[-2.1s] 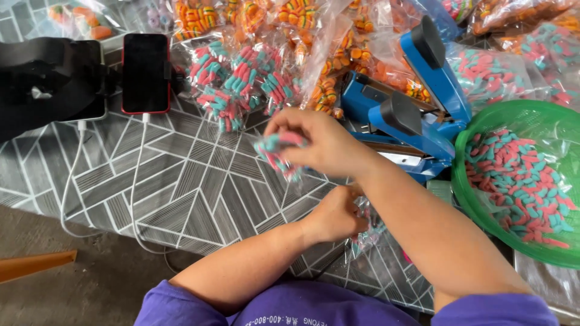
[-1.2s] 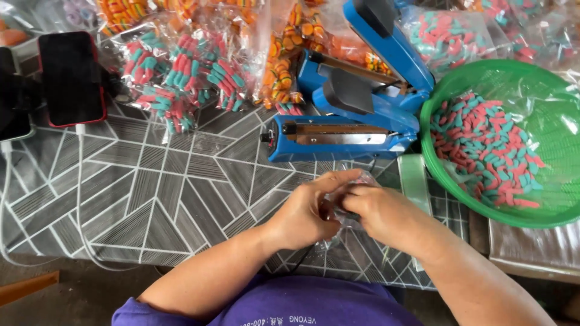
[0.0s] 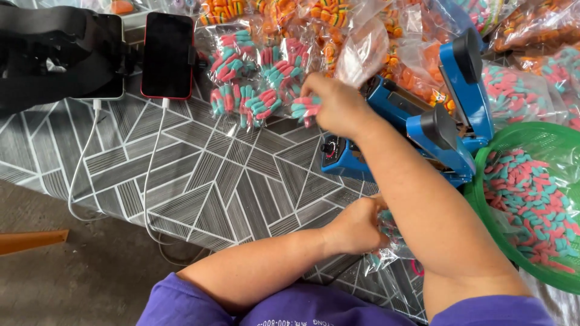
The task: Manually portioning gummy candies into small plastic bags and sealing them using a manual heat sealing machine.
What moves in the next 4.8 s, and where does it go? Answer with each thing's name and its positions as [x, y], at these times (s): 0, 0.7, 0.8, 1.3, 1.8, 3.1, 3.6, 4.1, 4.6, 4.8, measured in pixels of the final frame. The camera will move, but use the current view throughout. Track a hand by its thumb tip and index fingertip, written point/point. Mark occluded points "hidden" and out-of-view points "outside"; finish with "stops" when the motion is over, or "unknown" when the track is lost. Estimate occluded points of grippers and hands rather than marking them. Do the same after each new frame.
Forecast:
clear plastic bag for candy packets: [385, 243] [390, 238] [409, 258] [402, 248] [389, 238] [367, 254] [366, 263] [394, 235] [401, 264] [389, 232]
small packets of pink and blue gummies: [305, 108] [359, 175] [429, 220] [412, 226] [389, 218] hidden hidden hidden hidden hidden
small packet of pink and blue gummies: hidden hidden hidden hidden hidden [239, 151] [239, 171] [461, 217] hidden hidden
left hand: [389, 239]/[400, 223] [385, 234]/[388, 210] [388, 236]/[397, 207] [399, 240]/[417, 205] [390, 244]/[413, 196] [378, 230]/[388, 217] [388, 225]/[407, 203] [377, 231]/[416, 210] [451, 240]/[500, 206] [476, 258]/[523, 234]
right hand: [323, 120]/[308, 101] [367, 177]/[365, 156] [470, 206]/[429, 204] [427, 242]/[411, 207] [403, 232]/[387, 221] [240, 135]/[215, 133] [252, 179]/[239, 177] [446, 229]/[450, 213] [415, 249]/[413, 233] [429, 248]/[426, 224]

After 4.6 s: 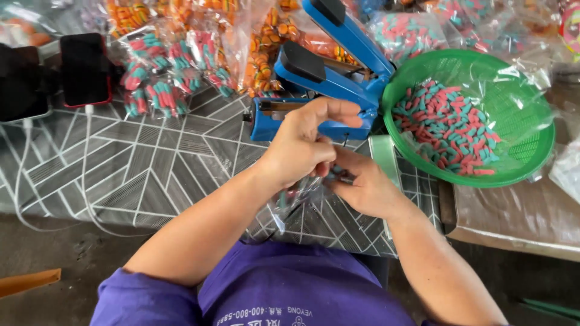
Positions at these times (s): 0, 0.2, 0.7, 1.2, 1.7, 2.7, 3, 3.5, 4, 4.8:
clear plastic bag for candy packets: [304, 190] [295, 169] [355, 161] [336, 166] [348, 173] [334, 168] [332, 180] [347, 189] [337, 183] [332, 178]
left hand: [326, 153]/[355, 112] [352, 163]/[371, 128] [343, 135]/[343, 144] [333, 92]/[355, 87] [326, 204]/[326, 146] [332, 198]/[314, 136] [321, 199]/[311, 136] [322, 174]/[310, 192] [312, 200]/[298, 132] [294, 166]/[309, 160]
right hand: [324, 179]/[316, 164] [346, 180]/[337, 159] [350, 168]/[341, 133] [367, 157]/[355, 153] [376, 141]/[365, 132] [338, 193]/[347, 151] [361, 198]/[354, 148] [399, 163]/[398, 171] [399, 162]/[382, 161] [407, 170]/[373, 170]

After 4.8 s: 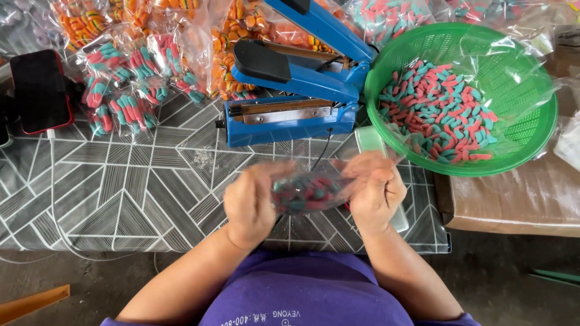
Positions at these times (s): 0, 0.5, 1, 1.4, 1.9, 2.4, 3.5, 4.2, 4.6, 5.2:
clear plastic bag for candy packets: [308, 188] [314, 189] [306, 185] [314, 170] [295, 171] [294, 161] [260, 155] [269, 161] [287, 161] [270, 154]
left hand: [263, 181]/[281, 171] [288, 197]/[292, 171] [263, 172]/[282, 162] [251, 162]/[250, 140] [236, 167]/[241, 175] [253, 163]/[249, 143] [229, 125]/[233, 81] [278, 183]/[236, 148] [288, 138]/[284, 103] [256, 111]/[259, 94]
right hand: [390, 173]/[355, 173] [381, 170]/[354, 169] [396, 161]/[371, 165] [384, 153]/[372, 162] [353, 130]/[343, 143] [348, 126]/[357, 125] [267, 142]/[278, 104] [276, 137]/[292, 96] [278, 130]/[293, 96] [273, 146]/[288, 101]

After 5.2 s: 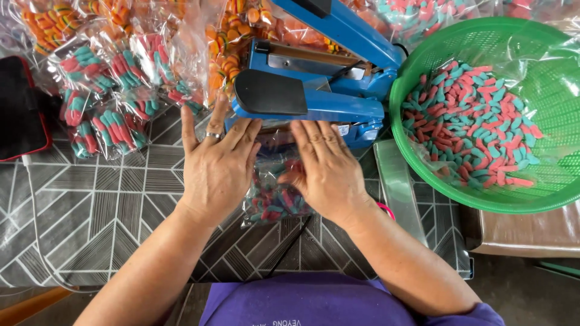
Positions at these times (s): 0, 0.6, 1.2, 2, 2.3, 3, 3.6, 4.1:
clear plastic bag for candy packets: [274, 186] [292, 184] stops
blue heat sealer with black handle: [306, 110] [306, 110] [291, 125] [303, 136] [302, 134] [305, 132] [304, 132] [299, 129]
left hand: [257, 140]/[260, 119] [254, 142]/[251, 119] [231, 137]/[227, 114] [218, 76]/[243, 62] [249, 72]/[264, 47] [255, 77]/[258, 76] [250, 75]/[254, 77] [176, 133]/[177, 122]
right hand: [277, 179]/[295, 124] [362, 63]/[336, 47] [264, 88]/[265, 49] [258, 90]/[256, 66] [261, 88]/[266, 85] [260, 91]/[266, 85] [261, 89]/[268, 84] [272, 81]/[265, 75]

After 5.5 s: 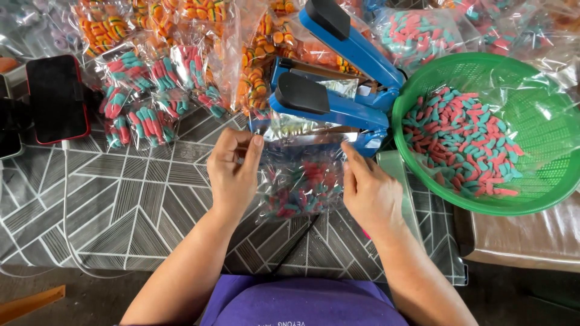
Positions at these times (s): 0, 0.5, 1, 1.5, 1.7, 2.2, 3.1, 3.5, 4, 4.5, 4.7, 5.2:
clear plastic bag for candy packets: [302, 177] [323, 230] [349, 236] [298, 191] [295, 195] [286, 199] [282, 183] [284, 182] [302, 184] [302, 181] [299, 180] [289, 176]
blue heat sealer with black handle: [322, 118] [322, 118] [322, 118] [322, 118] [322, 118] [322, 118] [322, 118] [322, 118] [322, 118] [322, 117] [316, 123] [319, 132]
left hand: [255, 137]/[260, 147] [335, 257]/[335, 264] [259, 247]/[207, 161] [275, 178]/[276, 184] [282, 181]/[265, 181] [249, 183]/[254, 189] [242, 132]/[248, 141] [239, 134]/[221, 123] [301, 159]/[301, 128] [296, 151]/[290, 119] [281, 148]/[271, 132] [333, 219]/[333, 187]
right hand: [348, 167]/[340, 144] [303, 298]/[342, 226] [434, 243]/[458, 239] [325, 195]/[332, 166] [304, 179]/[319, 179] [307, 165]/[307, 174] [291, 166]/[304, 130] [301, 174]/[329, 127] [315, 165]/[334, 131] [352, 63]/[339, 75] [334, 72]/[325, 86] [313, 87]/[320, 89]

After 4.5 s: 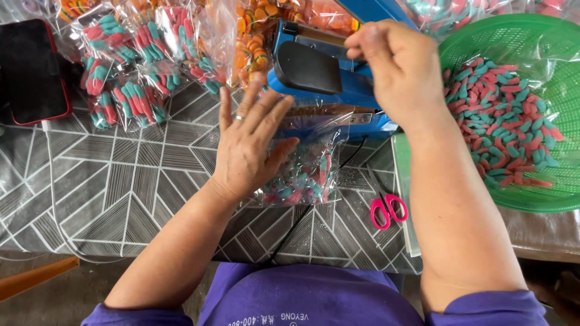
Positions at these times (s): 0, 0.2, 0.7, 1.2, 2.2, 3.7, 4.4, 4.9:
clear plastic bag for candy packets: [304, 168] [300, 168] [289, 162] [291, 169] [291, 169] [275, 168] [301, 166] [309, 205]
blue heat sealer with black handle: [328, 95] [322, 102] [325, 112] [325, 115] [324, 116] [328, 102] stops
left hand: [297, 136]/[290, 99] [279, 134]/[267, 115] [336, 212]/[338, 177] unknown
right hand: [367, 29]/[350, 45] [344, 41]/[333, 58] [319, 60]/[327, 62] [316, 62]/[326, 59] [319, 62]/[322, 53] [309, 154]/[296, 111] [348, 156]/[351, 138] [392, 179]/[378, 175]

